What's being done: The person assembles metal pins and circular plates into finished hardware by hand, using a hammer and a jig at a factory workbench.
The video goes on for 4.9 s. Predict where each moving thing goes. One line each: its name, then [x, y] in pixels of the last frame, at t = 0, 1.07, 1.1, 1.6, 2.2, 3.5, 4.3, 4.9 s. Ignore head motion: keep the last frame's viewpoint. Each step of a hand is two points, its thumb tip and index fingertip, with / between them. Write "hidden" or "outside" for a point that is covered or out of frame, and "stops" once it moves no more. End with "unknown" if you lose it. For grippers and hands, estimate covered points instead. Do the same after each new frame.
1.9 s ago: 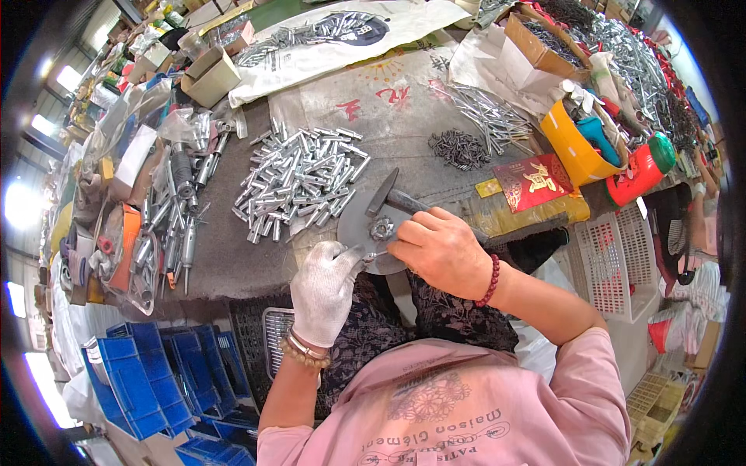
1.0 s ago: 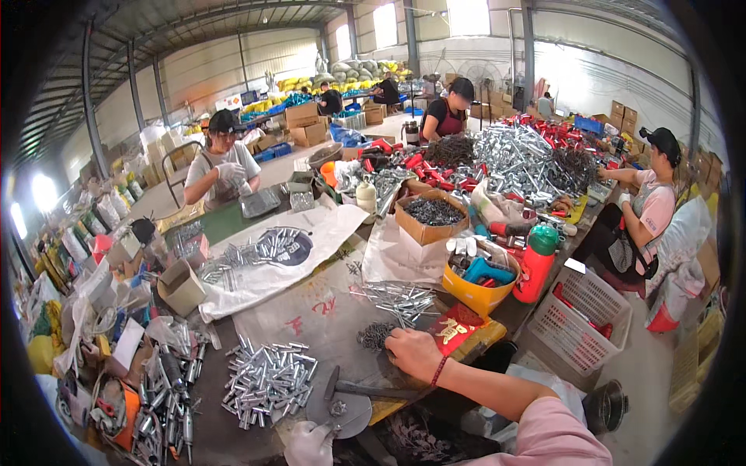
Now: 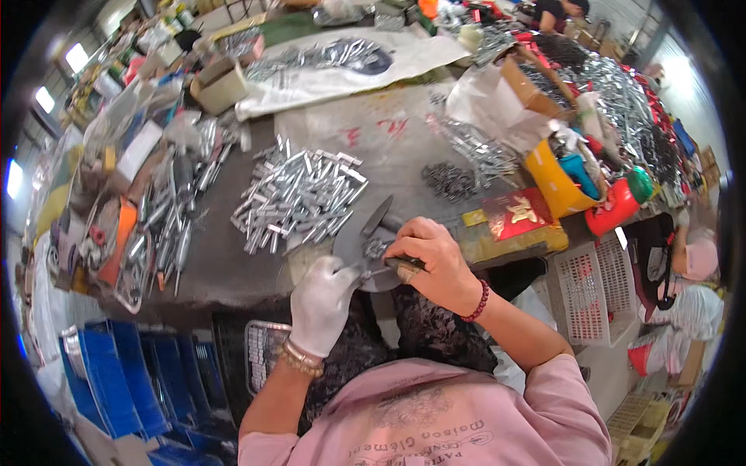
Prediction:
hammer with dark handle: [397, 226] [406, 241] [405, 242] [397, 274] [408, 256] stops
thin metal rod: [382, 270] [392, 275] [392, 275] [384, 279] [383, 299] hidden hidden hidden
left hand: [352, 280]/[357, 270] [356, 289]/[358, 277] [355, 289]/[358, 278] [356, 291]/[357, 278] [353, 291]/[352, 269] [268, 371]/[256, 369] [308, 249]/[305, 237] [305, 243]/[297, 233]
right hand: [400, 269]/[390, 256] [426, 266]/[407, 234] [427, 269]/[408, 235] [427, 298]/[395, 272] [406, 321]/[402, 302] [406, 336]/[387, 316] [395, 349]/[379, 329] [497, 190]/[500, 180]

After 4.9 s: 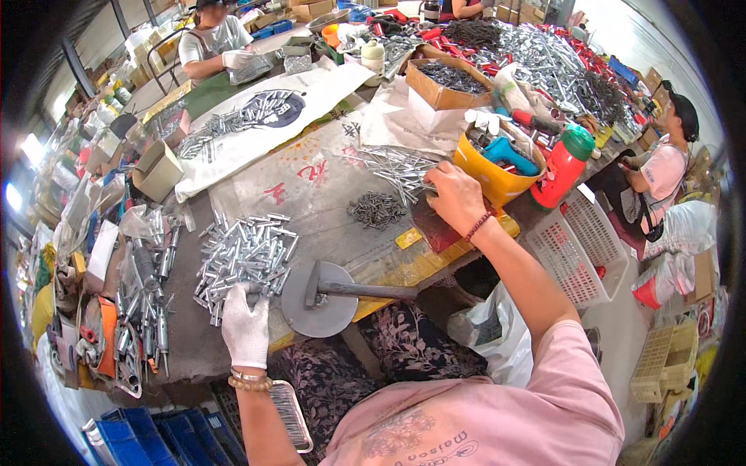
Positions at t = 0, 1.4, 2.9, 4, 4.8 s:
left hand: [261, 298]/[252, 291] [315, 331]/[310, 325] [312, 336]/[306, 330] [317, 332]/[313, 328] [319, 334]/[311, 329]
right hand: [431, 194]/[430, 184] [360, 313]/[358, 310] [410, 226]/[400, 219] [338, 315]/[324, 311] [376, 308]/[340, 292]

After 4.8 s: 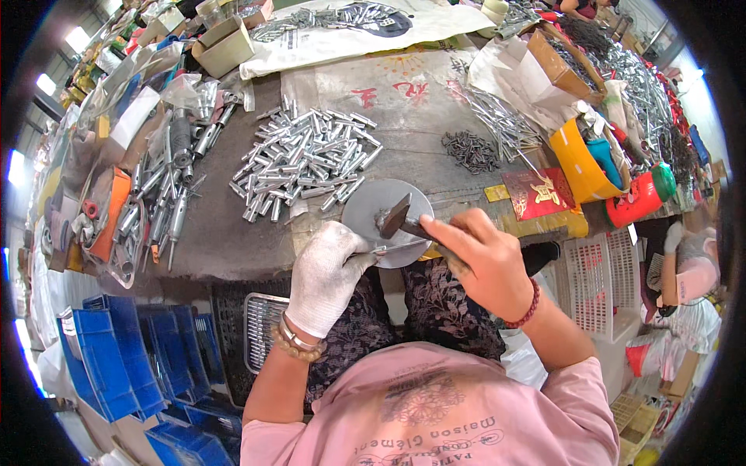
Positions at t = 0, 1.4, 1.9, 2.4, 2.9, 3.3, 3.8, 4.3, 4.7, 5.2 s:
hammer with dark handle: [422, 231] [450, 206] stops
thin metal rod: [406, 245] [387, 294] hidden hidden hidden hidden hidden hidden hidden hidden
silver metal sleeve: hidden hidden hidden hidden hidden hidden [329, 215] [378, 251] stops
thin metal rod: hidden hidden hidden hidden hidden hidden hidden [416, 242] [401, 248] [396, 246]
left hand: [372, 262]/[367, 254] [375, 279]/[348, 242] [276, 339]/[260, 333] [263, 343]/[250, 344] [304, 226]/[299, 207] [301, 205]/[289, 182] [327, 231]/[328, 188] [376, 258]/[377, 245] [373, 259]/[370, 248] [362, 257]/[364, 245]
right hand: [450, 254]/[426, 222] [400, 324]/[390, 294] [413, 317]/[389, 273] [412, 318]/[389, 276] [393, 329]/[374, 303] [516, 193]/[516, 179] [537, 172]/[532, 164] [446, 261]/[437, 244] [432, 263]/[421, 249] [425, 256]/[425, 253]

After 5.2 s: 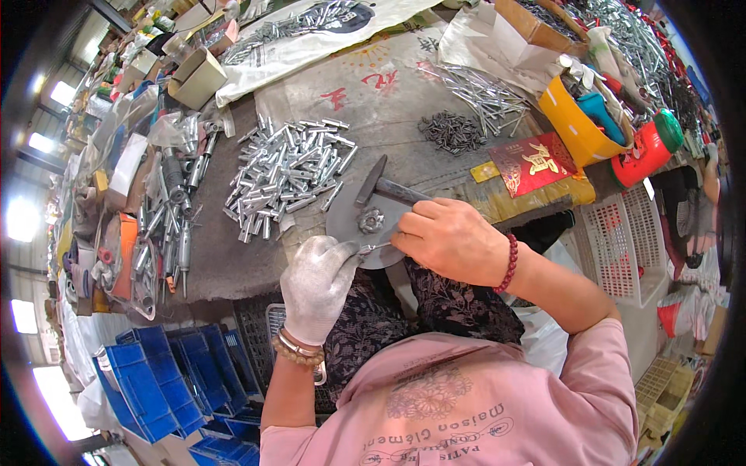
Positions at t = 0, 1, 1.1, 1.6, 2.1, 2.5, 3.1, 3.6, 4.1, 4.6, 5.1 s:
hammer with dark handle: [403, 193] [403, 193] [403, 193] [403, 193] [403, 193] [403, 193] [403, 193] [403, 193] [403, 193] [401, 230] [397, 218]
right hand: [415, 251]/[414, 247] [469, 158]/[460, 153] [470, 153]/[463, 152] [418, 210]/[416, 194] [378, 240]/[351, 225] [401, 229]/[367, 215] [390, 245]/[330, 200] [389, 240]/[334, 200] [387, 255]/[335, 213] [445, 244]/[404, 211] [429, 237]/[396, 208]

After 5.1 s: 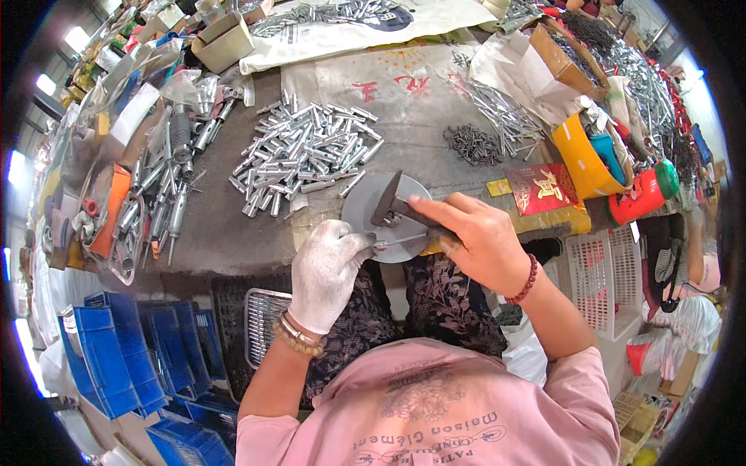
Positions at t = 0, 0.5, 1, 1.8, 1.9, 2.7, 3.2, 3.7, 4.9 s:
hammer with dark handle: [417, 216] [418, 199] stops
silver metal sleeve: [373, 246] [373, 246] [358, 257] hidden hidden hidden hidden hidden hidden
thin metal rod: [403, 239] [396, 273] [379, 291] hidden hidden hidden hidden hidden hidden
left hand: [369, 254]/[369, 242] [363, 260]/[348, 225] [361, 279]/[332, 243] [269, 344]/[256, 343] [266, 348]/[253, 347] [325, 194]/[330, 176] [293, 217]/[286, 197] [268, 204]/[258, 187] [288, 201]/[269, 190]
right hand: [442, 239]/[419, 205] [412, 298]/[404, 275] [398, 318]/[380, 289] [412, 318]/[382, 292] [410, 319]/[379, 295] [438, 306]/[424, 280] [480, 288]/[480, 282] [506, 250]/[510, 245] [493, 246]/[494, 242]

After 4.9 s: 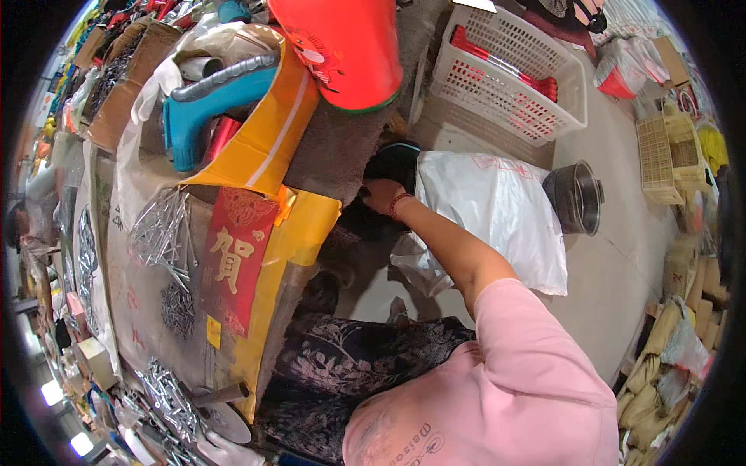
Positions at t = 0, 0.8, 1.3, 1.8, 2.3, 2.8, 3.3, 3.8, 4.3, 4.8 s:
silver metal sleeve: hidden hidden hidden [213, 431] [240, 426] [242, 417] stops
left hand: [207, 428]/[198, 428] [212, 426]/[201, 421] [222, 418]/[208, 412] [220, 438]/[210, 427] [245, 431]/[237, 430] [246, 423]/[236, 420] stops
right hand: [367, 203]/[366, 195] [384, 172]/[385, 166] [376, 169]/[364, 143] [224, 211]/[213, 211] [256, 411]/[241, 413] [254, 408]/[243, 413] [250, 407]/[240, 412] [234, 387]/[215, 392] [222, 298]/[208, 292] [241, 420]/[227, 421]

